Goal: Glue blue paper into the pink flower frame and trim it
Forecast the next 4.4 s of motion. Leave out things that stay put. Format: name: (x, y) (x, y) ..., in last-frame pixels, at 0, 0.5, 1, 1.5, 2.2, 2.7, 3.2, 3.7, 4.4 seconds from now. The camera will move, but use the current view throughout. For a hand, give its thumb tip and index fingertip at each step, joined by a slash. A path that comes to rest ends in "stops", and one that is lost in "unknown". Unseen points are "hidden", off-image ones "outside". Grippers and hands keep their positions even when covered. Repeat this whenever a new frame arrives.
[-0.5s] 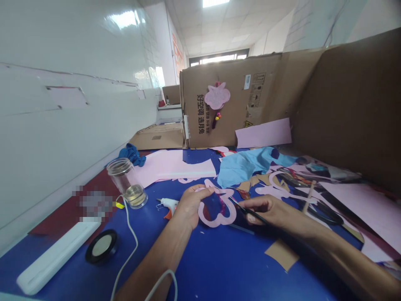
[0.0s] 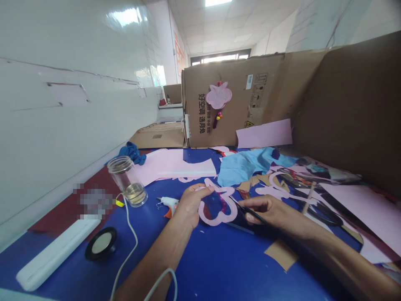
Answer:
pink flower frame with blue center: (217, 205) (217, 202) (216, 201) (216, 202) (215, 202) (216, 198) (218, 195) (219, 198) (222, 202)
black-handled scissors: (248, 211) (250, 209) (250, 210) (250, 211) (250, 210) (245, 198) (251, 196) (250, 208) (252, 210)
left hand: (217, 188)/(209, 190) (216, 186)/(208, 187) (217, 187)/(207, 187) (218, 187)/(208, 188) (218, 187)/(207, 188) (217, 185)/(207, 186) (218, 184)/(210, 182) (214, 181)/(208, 181) (220, 185)/(211, 187)
right hand: (244, 218)/(231, 212) (245, 214)/(232, 207) (246, 217)/(235, 215) (246, 217)/(235, 216) (245, 218)/(235, 215) (244, 208)/(234, 201) (253, 206)/(241, 202) (252, 218)/(240, 213) (253, 218)/(242, 220)

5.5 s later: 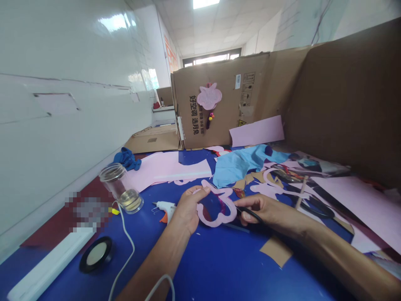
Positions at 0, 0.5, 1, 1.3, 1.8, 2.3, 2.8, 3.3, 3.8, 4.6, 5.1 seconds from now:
pink flower frame with blue center: (216, 205) (216, 205) (214, 204) (214, 201) (218, 206) (222, 207) (224, 215) (228, 225) (226, 230) (225, 219) (224, 212)
black-handled scissors: (245, 211) (243, 211) (240, 189) (244, 188) (250, 184) (246, 186) (242, 190) (238, 194) (235, 196) (246, 186) (249, 188)
left hand: (213, 189)/(205, 191) (213, 188)/(205, 191) (211, 187)/(203, 189) (211, 186)/(203, 187) (216, 190)/(208, 191) (220, 192)/(212, 195) (228, 200)/(220, 201) (233, 207)/(226, 210) (229, 210)/(227, 212) (221, 191)/(217, 206) (214, 184)/(216, 199)
right hand: (241, 217)/(228, 216) (240, 217)/(231, 219) (241, 194)/(236, 198) (239, 194)/(237, 194) (237, 193)/(242, 190) (234, 197)/(240, 191) (235, 203)/(241, 195) (236, 209)/(240, 202) (235, 211)/(237, 203) (236, 196)/(242, 192) (236, 201)/(245, 195)

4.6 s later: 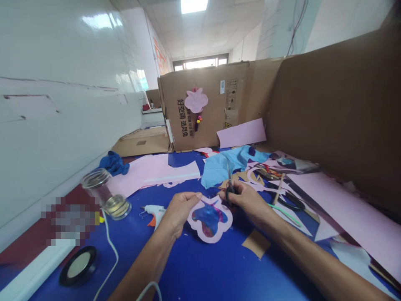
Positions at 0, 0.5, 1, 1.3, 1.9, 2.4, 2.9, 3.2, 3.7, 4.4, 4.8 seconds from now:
pink flower frame with blue center: (210, 219) (209, 213) (211, 209) (211, 210) (215, 219) (208, 202) (204, 198) (211, 214) (211, 223) (210, 193) (216, 196)
black-handled scissors: (229, 186) (231, 188) (235, 189) (236, 187) (232, 190) (243, 180) (237, 179) (236, 186) (230, 192) (241, 184) (240, 183)
left hand: (205, 193)/(202, 207) (200, 187)/(202, 201) (207, 198)/(202, 202) (206, 197)/(202, 202) (214, 204)/(210, 209) (206, 193)/(202, 197) (200, 189)/(198, 190) (211, 200)/(207, 206) (217, 208)/(214, 211) (216, 203)/(213, 204) (217, 201)/(215, 200)
right hand: (220, 197)/(226, 193) (220, 201)/(229, 195) (220, 195)/(230, 193) (221, 194)/(232, 193) (223, 205)/(227, 196) (233, 177)/(231, 176) (230, 182)/(231, 182) (228, 191)/(234, 188) (223, 207)/(229, 196) (228, 188)/(235, 183) (227, 188)/(235, 185)

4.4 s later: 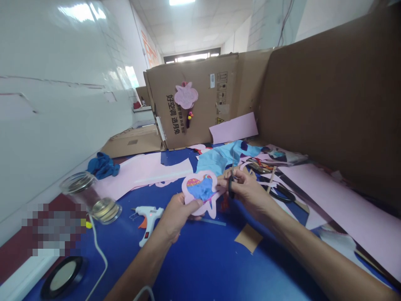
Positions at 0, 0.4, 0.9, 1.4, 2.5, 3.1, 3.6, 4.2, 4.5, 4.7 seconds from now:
pink flower frame with blue center: (201, 191) (206, 193) (197, 186) (178, 177) (188, 180) (204, 183) (201, 184) (167, 172) (160, 172) (162, 173)
black-handled scissors: (231, 180) (231, 178) (228, 177) (223, 186) (224, 174) (230, 172) (227, 174) (203, 206) (197, 211) (194, 212)
left hand: (207, 200)/(204, 202) (208, 199)/(206, 198) (205, 196)/(201, 197) (184, 185)/(184, 184) (193, 189)/(193, 188) (200, 189)/(201, 189) (205, 195)/(200, 198) (174, 179)/(170, 182) (169, 178)/(166, 181) (170, 179)/(169, 182)
right hand: (218, 184)/(225, 179) (218, 184)/(226, 181) (217, 183)/(221, 177) (211, 196)/(211, 182) (217, 184)/(218, 174) (218, 183)/(224, 172) (217, 181)/(222, 171) (193, 218)/(197, 211) (187, 224)/(191, 218) (184, 224)/(189, 220)

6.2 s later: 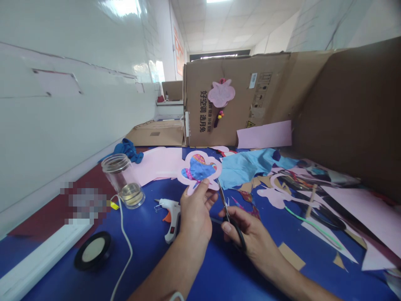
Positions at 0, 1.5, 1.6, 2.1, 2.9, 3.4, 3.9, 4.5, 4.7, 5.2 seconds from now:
pink flower frame with blue center: (200, 170) (200, 169) (200, 168) (202, 168) (204, 169) (205, 168) (205, 169) (211, 170) (226, 180) (246, 201)
black-handled scissors: (228, 216) (229, 214) (229, 214) (231, 214) (233, 214) (234, 215) (233, 215) (251, 195) (275, 190) (283, 186)
left hand: (210, 178)/(203, 181) (208, 179)/(203, 180) (208, 179)/(203, 179) (209, 178)/(205, 178) (210, 178)/(205, 178) (210, 178)/(205, 179) (211, 178)/(205, 178) (219, 181)/(212, 181) (231, 192)/(225, 192) (242, 208)/(236, 210)
right hand: (220, 222)/(220, 221) (221, 224)/(220, 220) (221, 224)/(220, 220) (225, 225)/(226, 222) (227, 225)/(227, 223) (227, 226)/(227, 223) (228, 226)/(225, 217) (240, 201)/(241, 202) (259, 188)/(268, 188) (266, 192)/(276, 188)

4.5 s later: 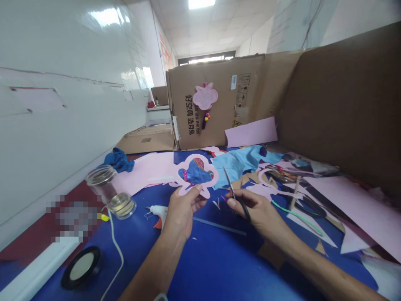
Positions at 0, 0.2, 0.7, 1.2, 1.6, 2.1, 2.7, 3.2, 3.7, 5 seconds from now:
pink flower frame with blue center: (196, 174) (211, 182) (230, 201) (231, 190) (231, 186) (230, 185) (224, 187) (232, 197) (231, 209) (231, 217)
black-handled scissors: (235, 195) (256, 188) (261, 184) (263, 183) (266, 179) (266, 178) (257, 184) (258, 186) (253, 192) (253, 189)
left hand: (204, 184)/(199, 184) (216, 193)/(212, 194) (227, 208)/(222, 211) (219, 188)/(218, 204) (208, 180)/(216, 198) (218, 192)/(216, 201) (216, 188)/(212, 192) (222, 194)/(217, 200) (227, 198)/(219, 203) (229, 200)/(223, 203)
right hand: (225, 201)/(227, 202) (241, 188)/(251, 186) (245, 191)/(256, 185) (243, 190)/(255, 183) (247, 185)/(257, 181) (247, 184)/(257, 181) (241, 192)/(249, 186) (242, 191)/(252, 187) (237, 202)/(246, 194) (236, 198)/(247, 192)

